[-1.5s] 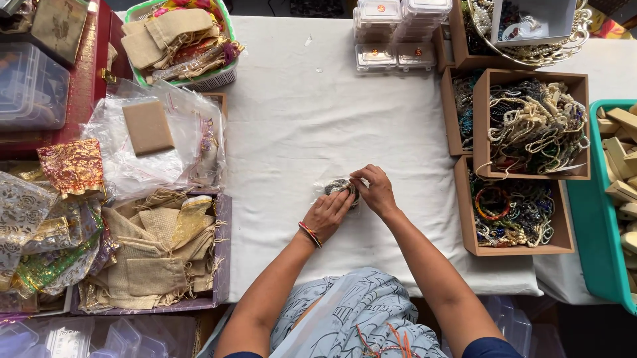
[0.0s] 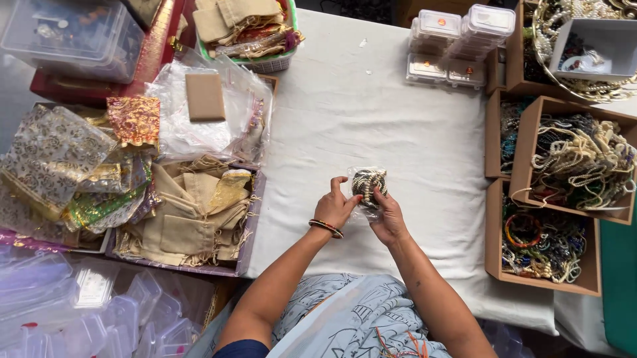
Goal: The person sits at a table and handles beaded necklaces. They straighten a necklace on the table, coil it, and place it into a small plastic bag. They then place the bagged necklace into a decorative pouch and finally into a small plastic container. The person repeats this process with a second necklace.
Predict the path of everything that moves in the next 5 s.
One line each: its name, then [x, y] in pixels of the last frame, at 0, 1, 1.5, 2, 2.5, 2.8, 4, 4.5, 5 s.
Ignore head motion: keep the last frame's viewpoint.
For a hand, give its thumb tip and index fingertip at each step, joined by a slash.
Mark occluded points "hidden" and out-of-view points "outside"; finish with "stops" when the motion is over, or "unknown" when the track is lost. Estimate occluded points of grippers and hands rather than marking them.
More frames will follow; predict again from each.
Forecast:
coiled bead necklace in clear plastic bag: [368, 188] [369, 196] [390, 206] [365, 206] [338, 211] [344, 207] hidden hidden hidden
silver and gold patterned pouch: [55, 161] [170, 149] [319, 169] [310, 165] [306, 177] [315, 175] [319, 162] stops
left hand: [358, 196]/[341, 180] [219, 157]/[226, 141] [310, 171]/[298, 149] [313, 198]/[313, 195] [330, 190]/[329, 186] [333, 197]/[337, 190] [317, 205]/[316, 189] [319, 204]/[317, 189] [313, 203]/[315, 200]
right hand: [379, 187]/[367, 186] [379, 191]/[371, 190] [398, 204]/[392, 202] [372, 201]/[365, 199] [333, 214]/[340, 207] [341, 201]/[346, 193] [338, 180]/[354, 172] [323, 190]/[332, 174] [350, 196]/[338, 179]

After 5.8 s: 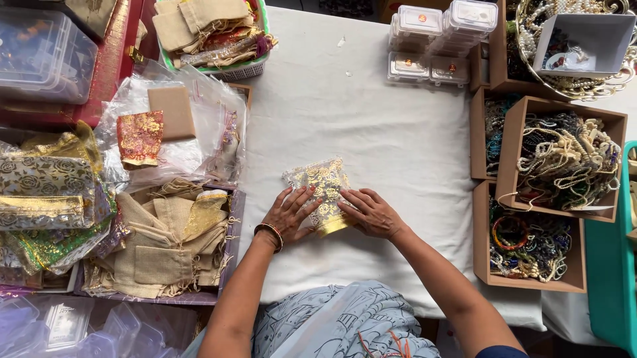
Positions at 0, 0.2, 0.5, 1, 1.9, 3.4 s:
silver and gold patterned pouch: [320, 194] [323, 198] [327, 197] [325, 207] [322, 187] [339, 197]
left hand: [312, 224]/[319, 198] [317, 248]/[319, 204] [308, 226]/[299, 194] [314, 228]/[329, 219] [304, 181]/[293, 174] [338, 216]/[337, 193]
right hand: [348, 215]/[339, 199] [348, 207]/[336, 197] [351, 198]/[344, 189] [351, 223]/[341, 216] [334, 182]/[348, 165] [350, 196]/[345, 198]

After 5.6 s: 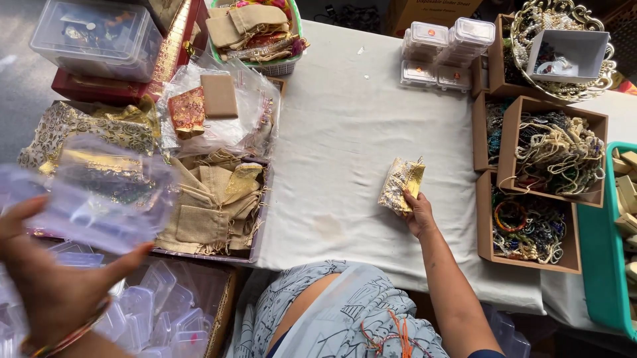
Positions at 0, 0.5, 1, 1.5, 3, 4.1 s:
silver and gold patterned pouch: [402, 186] [411, 191] [394, 195] [391, 173] [390, 197] [382, 171]
small clear lilac plastic container: hidden [382, 180] [368, 172] [377, 199] [440, 168] [440, 168]
right hand: [407, 191]/[406, 189] [419, 197]/[419, 192] [409, 201]/[399, 186] [397, 182]/[402, 177] [400, 187]/[396, 183] [418, 182]/[409, 174]

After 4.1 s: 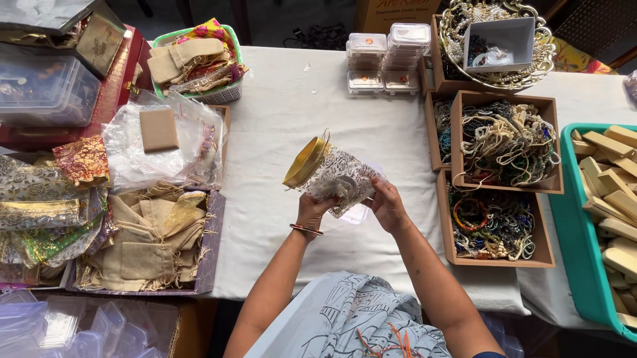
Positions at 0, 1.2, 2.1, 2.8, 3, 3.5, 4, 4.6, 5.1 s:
silver and gold patterned pouch: [333, 177] [333, 193] [329, 196] [327, 197] [328, 191] [325, 204] [326, 205] [326, 214] [328, 211]
left hand: [338, 200]/[336, 184] [323, 187]/[318, 172] [311, 191]/[310, 188] [318, 207]/[322, 188] [317, 201]/[318, 185] [310, 198]/[309, 196] [315, 201]/[310, 198] [305, 205]/[306, 199] [313, 212]/[313, 209]
right hand: [368, 184]/[359, 176] [344, 176]/[340, 169] [345, 197]/[348, 175] [337, 185]/[340, 179] [333, 189]/[335, 169] [341, 198]/[338, 193] [321, 206]/[319, 160] [327, 206]/[324, 197] [345, 218]/[332, 209]

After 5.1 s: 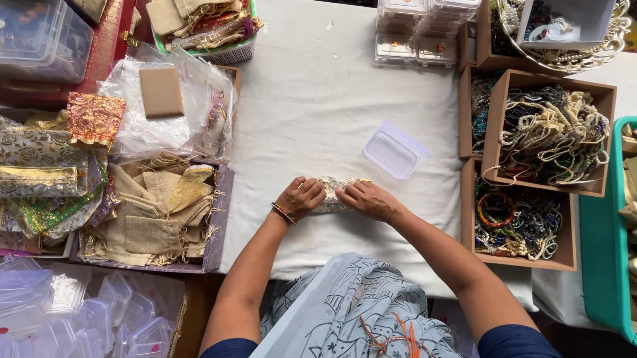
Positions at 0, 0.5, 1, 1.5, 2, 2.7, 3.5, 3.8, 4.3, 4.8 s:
silver and gold patterned pouch: [335, 193] [336, 197] [345, 186] [331, 182] [335, 186] [361, 184] [384, 172] [384, 174] stops
small clear lilac plastic container: [394, 151] [394, 151] [394, 151] [394, 151] [394, 151] [394, 151] [394, 151] [395, 166] [397, 164] [400, 168]
left hand: [319, 194]/[320, 190] [322, 200]/[316, 194] [324, 195]/[334, 186] [330, 188]/[319, 173] [332, 196]/[317, 181] [347, 186]/[356, 180] [384, 166]/[387, 155] [379, 157]/[375, 152] [375, 160]/[372, 161] [373, 159]/[394, 148]
right hand: [352, 202]/[339, 192] [350, 199]/[354, 178] [359, 185]/[361, 176] [333, 185]/[331, 183] [335, 212]/[330, 191] [362, 200]/[371, 175] [399, 164]/[398, 159] [396, 157]/[397, 162] [391, 162]/[398, 162] [392, 169]/[413, 148]

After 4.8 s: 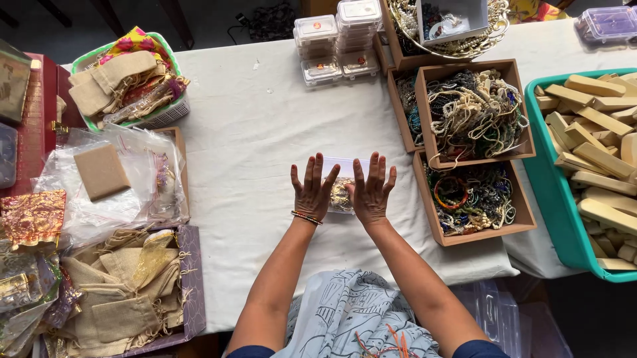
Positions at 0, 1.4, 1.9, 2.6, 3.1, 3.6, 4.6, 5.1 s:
silver and gold patterned pouch: [340, 194] [340, 193] [340, 192] [300, 123] [280, 65] [284, 60] hidden hidden
small clear lilac plastic container: [340, 187] [338, 196] [338, 193] [293, 115] [273, 57] [277, 54] [283, 56] [283, 56]
left hand: [325, 178]/[338, 165] [329, 215]/[333, 197] [326, 212]/[323, 188] [312, 212]/[297, 178] [317, 219]/[301, 184] [317, 218]/[301, 184] [313, 210]/[298, 183] [321, 221]/[309, 201]
right hand: [346, 183]/[356, 160] [351, 219]/[349, 202] [352, 211]/[353, 202] [318, 133]/[318, 126] [289, 76]/[286, 73] [292, 70]/[291, 67] [504, 189]/[508, 188] [489, 203]/[494, 201]

